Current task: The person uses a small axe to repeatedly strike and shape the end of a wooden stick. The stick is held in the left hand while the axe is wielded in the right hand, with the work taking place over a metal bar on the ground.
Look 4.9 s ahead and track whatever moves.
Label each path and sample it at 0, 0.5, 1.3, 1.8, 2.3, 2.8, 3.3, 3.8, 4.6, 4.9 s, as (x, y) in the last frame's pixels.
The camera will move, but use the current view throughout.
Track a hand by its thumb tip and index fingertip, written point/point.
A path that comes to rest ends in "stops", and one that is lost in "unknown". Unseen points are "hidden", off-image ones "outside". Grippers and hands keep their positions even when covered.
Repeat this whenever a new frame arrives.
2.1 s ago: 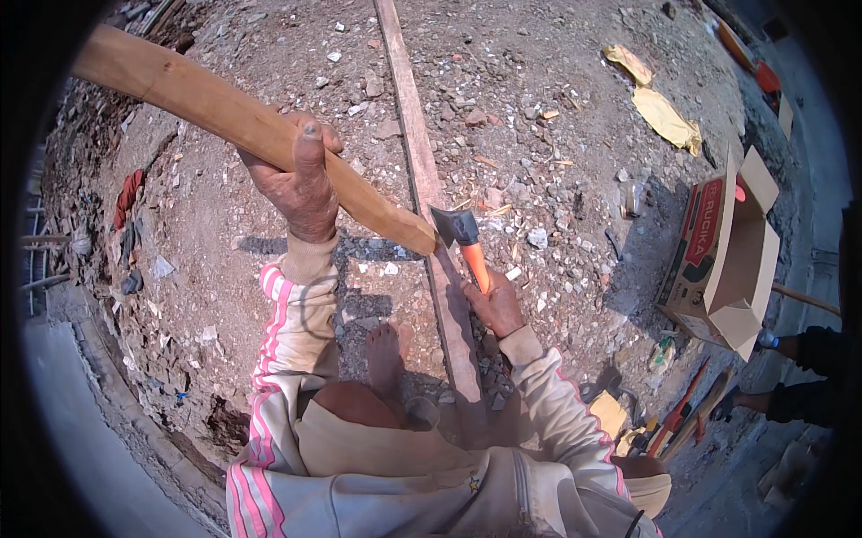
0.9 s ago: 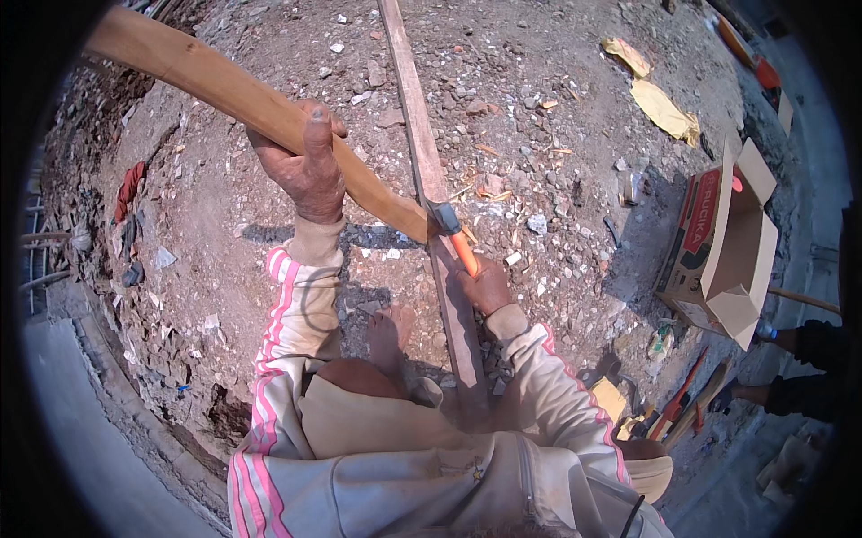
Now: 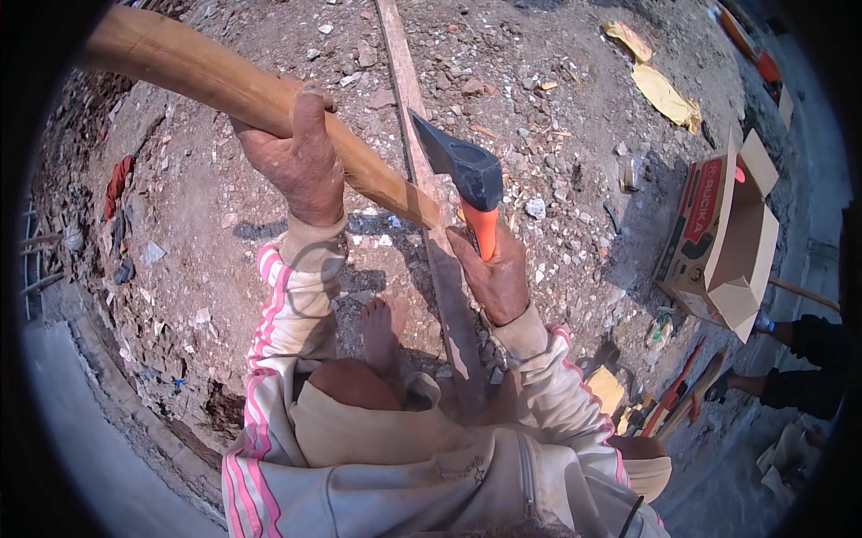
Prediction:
long wooden stick: (269, 105) outside (350, 100) (174, 177) (163, 173) (194, 131) (283, 89) (351, 69) (294, 30) (250, 122)
small axe with orange handle: (478, 202) (498, 177) (496, 213) (450, 257) (440, 252) (503, 227) (470, 210) (513, 207) (483, 181) (451, 199)
left hand: (310, 91)/(276, 79) outside (379, 92)/(359, 84) (131, 193)/(195, 123) (166, 200)/(222, 145) (207, 152)/(272, 105) (306, 95)/(326, 83) (364, 69)/(374, 63) (293, 40)/(318, 37) (256, 154)/(294, 106)
right hand: (452, 237)/(464, 210) (498, 209)/(504, 198) (486, 236)/(492, 222) (442, 296)/(453, 277) (393, 286)/(416, 263) (466, 263)/(480, 234) (473, 243)/(477, 222) (505, 231)/(510, 214) (478, 211)/(483, 194) (444, 237)/(454, 216)

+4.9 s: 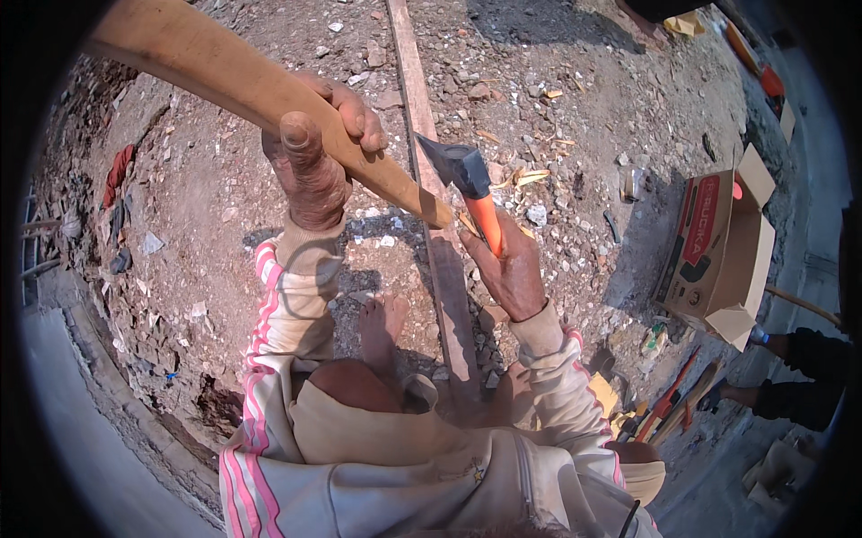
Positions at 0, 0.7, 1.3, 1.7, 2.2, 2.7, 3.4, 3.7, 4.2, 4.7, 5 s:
long wooden stick: (276, 101) (381, 70) (433, 42) (333, 70) (214, 196) (224, 190) (244, 146) (217, 177) (221, 187) (217, 108) (184, 100)
small axe with orange handle: (477, 199) (559, 190) (532, 182) (493, 210) (422, 263) (391, 250) (425, 217) (413, 248) (394, 246) (457, 213) (450, 205)
left hand: (286, 137)/(324, 87) (368, 50)/(376, 52) (414, 15)/(418, 22) (310, 38)/(326, 43) (187, 178)/(203, 161) (204, 166)/(195, 148) (223, 134)/(218, 122) (168, 183)/(202, 145) (203, 143)/(191, 135) (240, 81)/(217, 79) (205, 72)/(188, 76)
right hand: (469, 238)/(479, 216) (522, 204)/(535, 181) (525, 205)/(528, 192) (482, 239)/(488, 219) (419, 290)/(425, 272) (385, 284)/(394, 263) (406, 242)/(413, 225) (408, 284)/(416, 271) (362, 280)/(376, 254) (416, 255)/(421, 224) (427, 252)/(437, 231)

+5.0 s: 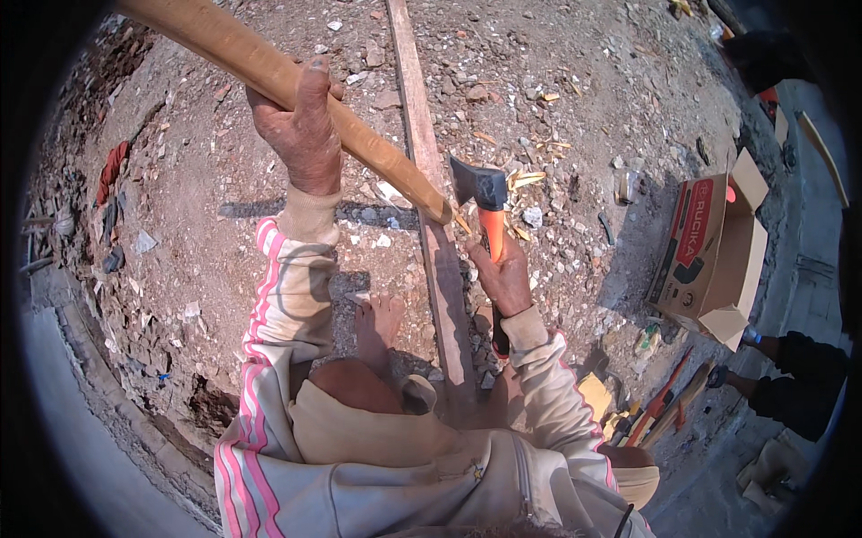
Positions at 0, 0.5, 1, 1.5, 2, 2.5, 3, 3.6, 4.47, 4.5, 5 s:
long wooden stick: (291, 86) (346, 56) (383, 89) (361, 101) (350, 111) (401, 100) (372, 101) (373, 117) (347, 127) (351, 131) (349, 154)
small axe with orange handle: (490, 211) (524, 202) (544, 214) (524, 199) (521, 197) (542, 183) (545, 173) (575, 237) (571, 238) (558, 249) (486, 258)
left hand: (322, 65)/(292, 65) (386, 34)/(346, 31) (422, 69)/(378, 61) (386, 85)/(352, 76) (367, 102)/(349, 88) (400, 74)/(379, 67) (369, 75)/(356, 75) (371, 82)/(348, 80) (347, 92)/(327, 88) (349, 96)/(328, 92) (347, 125)/(328, 118)
right hand: (470, 251)/(477, 234) (503, 238)/(508, 219) (513, 253)/(522, 228) (500, 228)/(506, 222) (492, 223)/(499, 221) (512, 203)/(516, 201) (507, 198)/(510, 189) (517, 249)/(521, 241) (509, 251)/(516, 250) (509, 257)/(515, 253) (477, 288)/(481, 281)

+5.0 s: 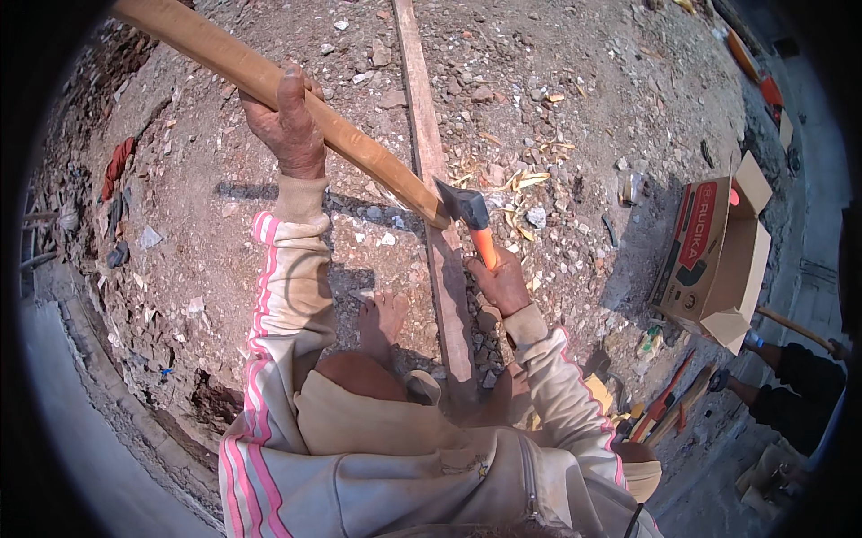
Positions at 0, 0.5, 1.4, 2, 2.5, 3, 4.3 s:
long wooden stick: (302, 105) (252, 64) (339, 66) (327, 78) (324, 71) (296, 89) (341, 84)
small axe with orange handle: (478, 229) (471, 220) (574, 153) (504, 187) (501, 191) (488, 212) (566, 165)
left hand: (296, 70)/(277, 68) (271, 40)/(254, 40) (354, 48)/(323, 45) (345, 59)/(314, 61) (342, 53)/(310, 51) (315, 73)/(285, 72) (357, 66)/(324, 65)
right hand: (469, 263)/(473, 255) (463, 244)/(468, 236) (508, 169)/(516, 156) (487, 214)/(491, 198) (499, 221)/(503, 209) (473, 238)/(478, 228) (498, 183)/(504, 174)

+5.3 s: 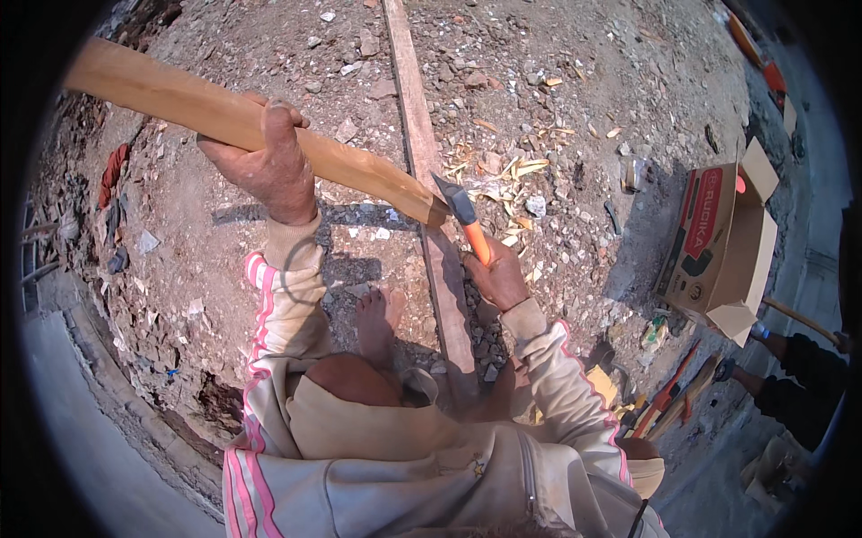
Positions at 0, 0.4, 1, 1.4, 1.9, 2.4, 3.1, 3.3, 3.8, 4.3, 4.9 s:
long wooden stick: (250, 125) (238, 162) (215, 173) (293, 165) (256, 181) (299, 200) (248, 165) (238, 152) (347, 129) (358, 158) (384, 140)
small axe with orange handle: (470, 223) (458, 239) (466, 237) (470, 235) (438, 237) (485, 261) (478, 243) (421, 242) (478, 226) (490, 242) (513, 202)
left hand: (277, 100)/(234, 103) (259, 142)/(213, 141) (212, 159)/(188, 124) (269, 146)/(281, 128) (243, 161)/(243, 158) (285, 178)/(278, 156) (254, 158)/(254, 134) (248, 144)/(248, 123) (364, 119)/(352, 104) (383, 148)/(360, 129) (394, 135)/(377, 106)
right hand: (474, 252)/(476, 244) (454, 267)/(457, 261) (460, 281)/(465, 266) (460, 266)/(468, 249) (427, 268)/(432, 261) (479, 292)/(484, 279) (429, 265)/(445, 236) (426, 274)/(434, 261) (472, 247)/(477, 233) (485, 262)/(489, 253) (500, 233)/(504, 224)

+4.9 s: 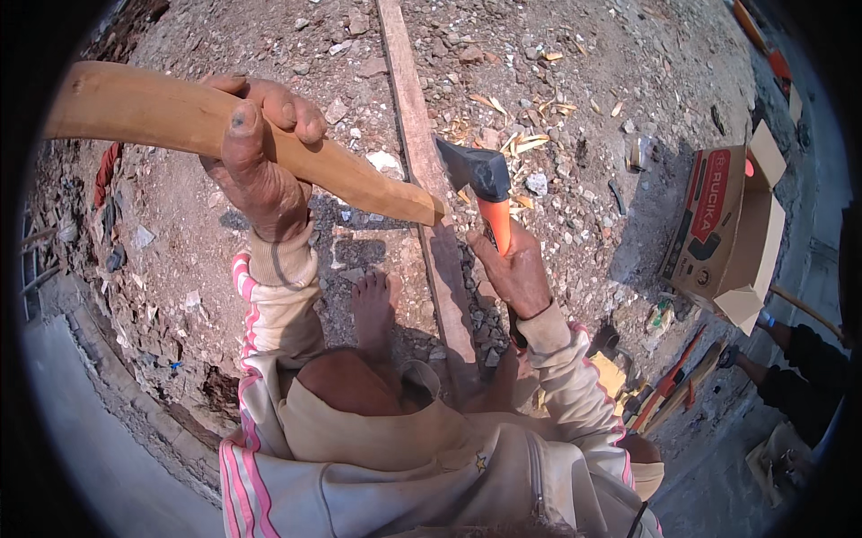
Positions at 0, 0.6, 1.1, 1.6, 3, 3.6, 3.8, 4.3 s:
long wooden stick: (240, 126) (117, 166) (101, 239) (71, 311) (280, 120) (123, 217) (103, 244) (86, 267)
small axe with orange handle: (492, 200) (529, 266) (450, 286) (435, 331) (511, 212) (416, 244) (352, 275) (336, 295)
left hand: (241, 116)/(236, 77) (92, 134)/(103, 103) (95, 223)/(97, 173) (66, 351)/(81, 248) (249, 146)/(271, 79) (109, 207)/(117, 179) (105, 240)/(107, 211) (82, 268)/(87, 239)
right hand: (474, 244)/(480, 231) (459, 295)/(463, 261) (442, 327)/(445, 306) (427, 359)/(434, 339) (498, 256)/(501, 235) (386, 293)/(397, 265) (347, 312)/(350, 286) (329, 322)/(339, 309)

